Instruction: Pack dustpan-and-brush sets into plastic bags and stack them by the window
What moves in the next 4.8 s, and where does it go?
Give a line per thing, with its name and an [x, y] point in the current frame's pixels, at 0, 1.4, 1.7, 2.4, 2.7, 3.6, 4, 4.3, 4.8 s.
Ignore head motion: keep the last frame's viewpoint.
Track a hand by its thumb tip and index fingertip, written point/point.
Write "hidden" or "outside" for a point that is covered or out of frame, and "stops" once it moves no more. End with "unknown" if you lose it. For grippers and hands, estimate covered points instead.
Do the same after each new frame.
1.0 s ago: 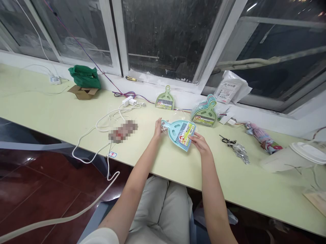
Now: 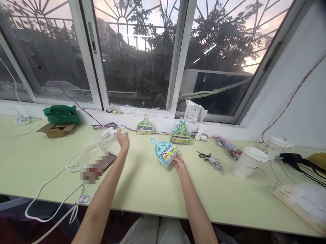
light blue dustpan: [165, 152] [159, 159] [162, 157] [161, 154] [162, 154] [153, 154] [139, 158] [138, 159] [161, 160]
light blue hand brush: [164, 150] [159, 157] [162, 155] [161, 153] [161, 153] [165, 154] [183, 170] [185, 170] [170, 169]
colorful label card: [170, 153] [202, 155] [201, 152] [199, 153] [199, 154] [200, 158] stops
clear plastic bag: [115, 138] [103, 148] stops
left hand: [137, 132]/[137, 132] [157, 150]/[158, 149] [155, 149]/[156, 149] [154, 147]/[156, 148] [155, 147]/[157, 147] [145, 149]/[148, 145] [132, 151]/[132, 151] [133, 151]/[131, 152] [156, 161]/[157, 163]
right hand: [170, 156]/[173, 154] [167, 150]/[166, 148] [203, 154]/[207, 152] [207, 157]/[204, 157] [192, 153]/[189, 151] [166, 148]/[166, 150] [180, 163]/[184, 159] [181, 164]/[185, 159] [168, 160]/[169, 159]

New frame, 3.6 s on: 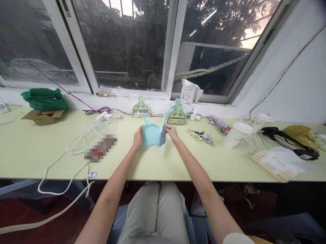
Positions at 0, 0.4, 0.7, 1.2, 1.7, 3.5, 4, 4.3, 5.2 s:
light blue dustpan: [150, 134] [137, 140] [136, 140] [159, 140] [167, 143] [152, 130] [155, 130] [158, 131] [160, 129]
light blue hand brush: [162, 134] [179, 147] [181, 147] [167, 146] [168, 141] [152, 129] [154, 129] [157, 130] [159, 128]
colorful label card: [194, 135] [194, 135] [194, 135] [194, 135] [194, 135] [169, 126] [159, 131] [162, 133] [164, 131]
clear plastic bag: [101, 131] [101, 131] [101, 131] [101, 131] [101, 131] [101, 131] [101, 131] [101, 131] [108, 127]
left hand: [143, 130]/[145, 126] [129, 134]/[129, 133] [130, 134]/[128, 134] [154, 141]/[155, 142] [156, 141]/[160, 140] [153, 130]/[150, 129] [157, 134]/[152, 129] [160, 136]/[156, 130] [125, 132]/[126, 131]
right hand: [163, 127]/[163, 130] [175, 141]/[180, 137] [177, 142]/[180, 138] [165, 139]/[166, 138] [163, 139]/[163, 138] [169, 129]/[169, 126] [159, 136]/[159, 130] [162, 135]/[163, 133] [164, 134]/[166, 132]

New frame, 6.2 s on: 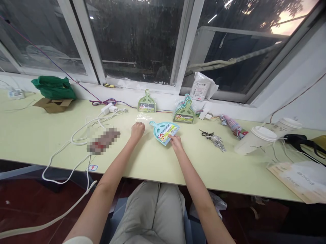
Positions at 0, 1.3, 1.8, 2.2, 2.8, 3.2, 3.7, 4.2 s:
light blue dustpan: [165, 132] [171, 125] [173, 127] [172, 125] [173, 123] [171, 124] [162, 126] [162, 131]
light blue hand brush: [164, 131] [170, 124] [172, 126] [171, 124] [172, 122] [170, 123] [162, 125] [162, 130]
colorful label card: [169, 134] [172, 130] [175, 131] [175, 129] [175, 129] [173, 129] [163, 131] [163, 135]
clear plastic bag: [144, 122] hidden [171, 123] [171, 121] [175, 122] [173, 124] [164, 130] [163, 132]
right hand: [167, 135]/[169, 133] [172, 131]/[174, 130] [174, 132]/[176, 131] [174, 131]/[177, 130] [174, 131]/[177, 128] [173, 131]/[175, 130] [175, 136]/[172, 129] [174, 135]/[172, 135]

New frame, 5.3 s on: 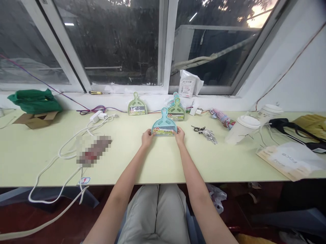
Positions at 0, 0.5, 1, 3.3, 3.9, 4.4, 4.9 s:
light blue dustpan: [165, 125] [173, 111] stops
light blue hand brush: [165, 123] [173, 109] stops
colorful label card: [165, 131] [172, 117] [173, 117] [173, 119] stops
clear plastic bag: [165, 126] [173, 112] stops
light green dustpan: [137, 106] [137, 106] [137, 106] [151, 127] [153, 131] [159, 128] [158, 129]
green brush with gray bristles: [137, 105] [137, 105] [137, 105] [149, 126] [151, 131] [156, 128] [154, 128]
colorful label card: [137, 110] [137, 110] [137, 110] [154, 133] [157, 134] [162, 132] [160, 134]
clear plastic bag: [137, 107] [137, 107] [137, 107] [150, 129] [149, 132] [107, 119] [95, 135]
left hand: [156, 133]/[155, 131] [166, 120]/[164, 115] [169, 118]/[163, 113] [148, 133]/[144, 129] [136, 129]/[140, 131] [93, 118]/[89, 120] unknown
right hand: [173, 129]/[175, 126] [181, 118]/[185, 113] [181, 117]/[188, 113] [158, 133]/[158, 135] [159, 136]/[161, 131] [163, 134]/[165, 130] [160, 135]/[162, 133]

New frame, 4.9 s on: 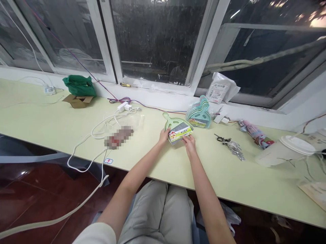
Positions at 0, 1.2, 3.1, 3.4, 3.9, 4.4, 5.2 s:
light green dustpan: [178, 129] [174, 135] [159, 136] [160, 136] [162, 137] [168, 142] [176, 143]
green brush with gray bristles: [177, 127] [177, 135] [203, 150] [198, 149] [197, 152] [182, 147] [180, 141]
colorful label card: [180, 134] [222, 141] stops
right hand: [181, 135]/[183, 133] [183, 128]/[183, 131] [161, 175]/[154, 178] [195, 138]/[196, 138] [194, 141]/[198, 139] [180, 138]/[181, 138] [172, 139]/[172, 138]

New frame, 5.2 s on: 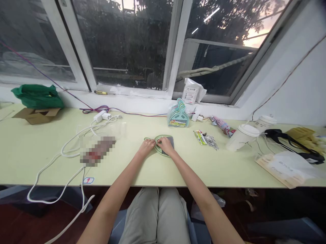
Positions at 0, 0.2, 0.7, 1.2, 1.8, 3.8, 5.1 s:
light green dustpan: [162, 146] [164, 144] [153, 133] [154, 135] [154, 136] [160, 141] [166, 131]
green brush with gray bristles: [165, 143] [167, 142] [154, 133] [155, 136] [154, 136] [160, 140] [166, 130]
colorful label card: [200, 138] [200, 138] [199, 132] [187, 147] [172, 134] [163, 142] [169, 135]
clear plastic bag: [104, 131] [104, 131] [104, 131] [104, 131] [104, 131] [133, 129] [161, 125]
left hand: [153, 144]/[156, 145] [154, 141]/[157, 138] [150, 138]/[149, 132] [150, 138]/[150, 134] [150, 137]/[149, 134] [139, 135]/[141, 136] [154, 127]/[156, 127]
right hand: [158, 143]/[158, 142] [159, 141]/[158, 140] [197, 139]/[198, 132] [186, 150]/[183, 149] [172, 135]/[172, 131] [164, 142]/[167, 140] [169, 136]/[171, 135]

